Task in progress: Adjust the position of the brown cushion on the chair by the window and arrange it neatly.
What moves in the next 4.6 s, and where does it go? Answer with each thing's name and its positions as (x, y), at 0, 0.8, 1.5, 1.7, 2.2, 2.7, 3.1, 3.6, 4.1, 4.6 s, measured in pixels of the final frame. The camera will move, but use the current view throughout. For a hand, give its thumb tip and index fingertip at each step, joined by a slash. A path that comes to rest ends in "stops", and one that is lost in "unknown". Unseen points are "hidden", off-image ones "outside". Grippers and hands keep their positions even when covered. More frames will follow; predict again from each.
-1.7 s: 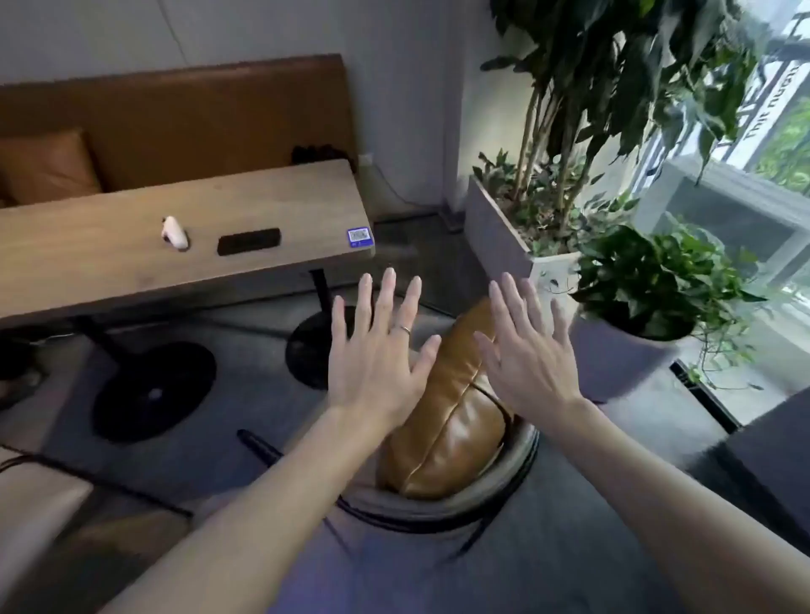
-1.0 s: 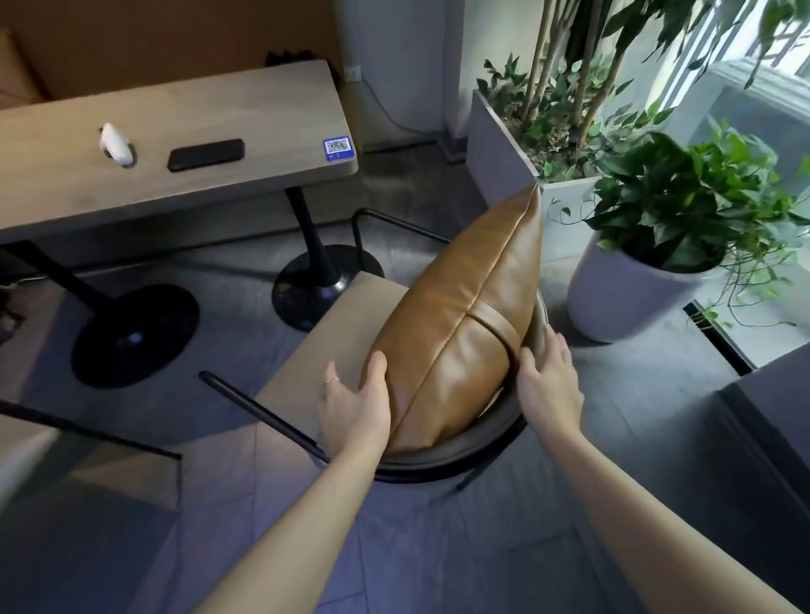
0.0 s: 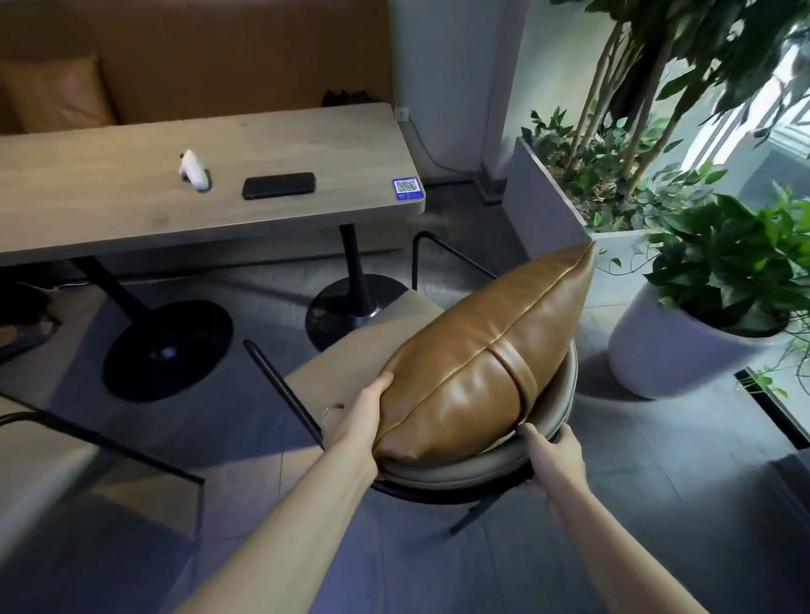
brown leather cushion: (483, 361) (296, 301) (277, 296) (271, 288) (299, 281) (309, 260) (297, 279) (302, 264) (325, 271) (330, 269)
grey chair with black metal frame: (437, 437) (327, 385) (324, 382) (322, 375) (333, 377) (343, 381) (335, 409) (325, 401) (330, 405) (347, 403)
left hand: (396, 363)/(360, 398) (254, 290)/(244, 303) (234, 291)/(234, 328) (227, 278)/(228, 313) (281, 276)/(240, 223) (397, 302)/(372, 235) (397, 320)/(373, 255) (386, 300)/(361, 241) (419, 301)/(380, 243) (435, 286)/(425, 243)
right hand: (517, 424)/(525, 424) (343, 378)/(388, 395) (347, 363)/(400, 360) (336, 352)/(396, 352) (373, 350)/(426, 348) (384, 331)/(427, 315) (384, 358)/(439, 334) (379, 346)/(437, 326) (377, 343)/(436, 326) (398, 336)/(424, 306)

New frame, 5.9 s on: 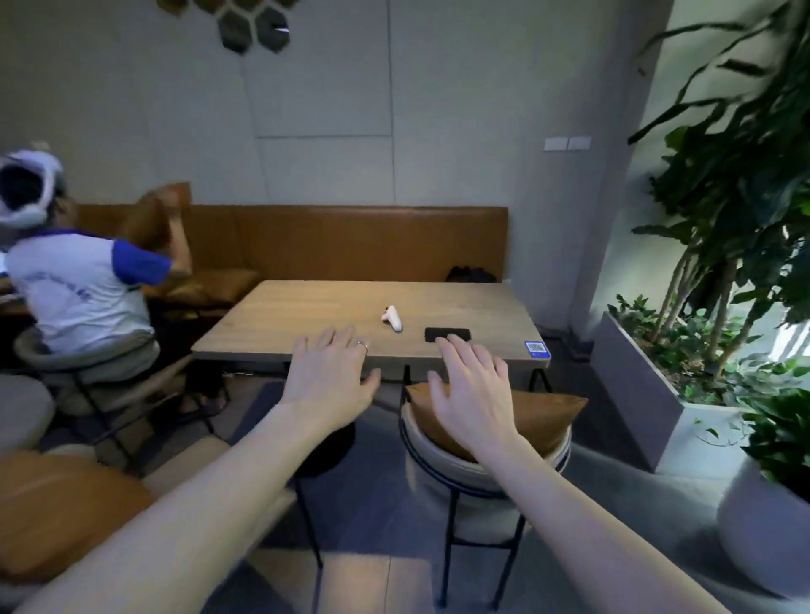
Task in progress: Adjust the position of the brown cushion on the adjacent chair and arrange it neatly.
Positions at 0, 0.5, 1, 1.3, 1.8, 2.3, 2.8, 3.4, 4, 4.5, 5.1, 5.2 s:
brown leather cushion: (61, 509) (61, 509) (61, 509) (61, 509) (28, 510) (48, 516) (55, 512) (149, 459) (188, 440) (187, 442) (206, 440) (208, 439)
grey chair with black metal frame: (171, 487) (171, 487) (171, 487) (171, 487) (171, 487) (60, 583) (76, 573) (166, 504) (187, 477) (145, 484) (151, 479) (152, 477)
left hand: (380, 365)/(370, 336) (50, 340)/(36, 276) outside outside (12, 504)/outside (22, 497)/outside (31, 496)/outside (137, 447)/(95, 475) (160, 435)/(131, 462) (106, 429)/(95, 437) (124, 426)/(125, 445) (127, 425)/(128, 444)
right hand: (435, 375)/(442, 348) (155, 321)/(190, 267) (69, 399)/(99, 353) (84, 431)/(104, 395) (112, 517)/(146, 492) (125, 552)/(179, 524) (132, 548)/(163, 537) (229, 464)/(255, 452) (241, 432)/(280, 432) (148, 481)/(200, 500) (156, 479)/(193, 495) (158, 475)/(194, 489)

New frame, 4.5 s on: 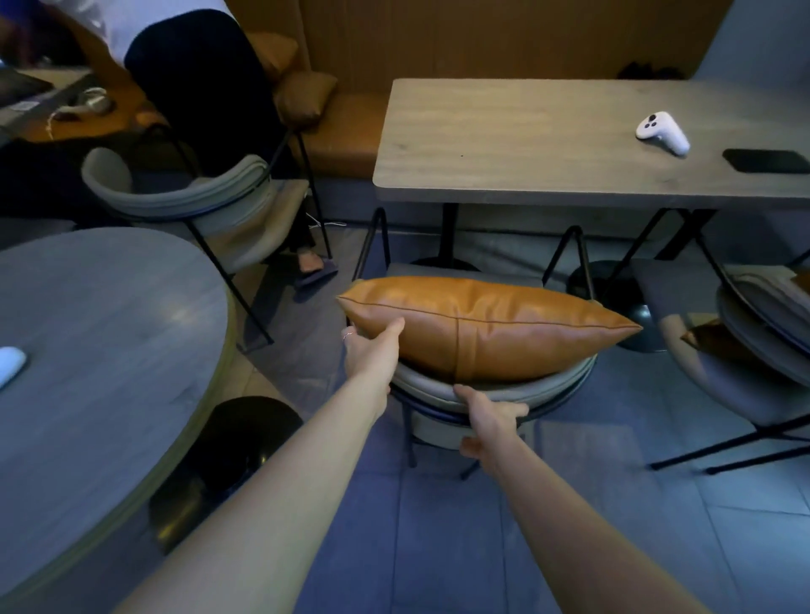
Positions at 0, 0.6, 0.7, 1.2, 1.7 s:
brown leather cushion: (478, 329) (497, 326) (500, 324) (517, 316) (511, 313)
grey chair with black metal frame: (468, 395) (470, 389) (472, 386) (483, 382) (478, 381)
left hand: (398, 317)/(356, 325) (405, 310)/(382, 333) (410, 309)/(387, 332) (429, 307)/(400, 330) (420, 306)/(391, 320)
right hand: (458, 387)/(521, 408) (455, 382)/(507, 400) (458, 377)/(507, 394) (476, 376)/(492, 397) (480, 367)/(528, 372)

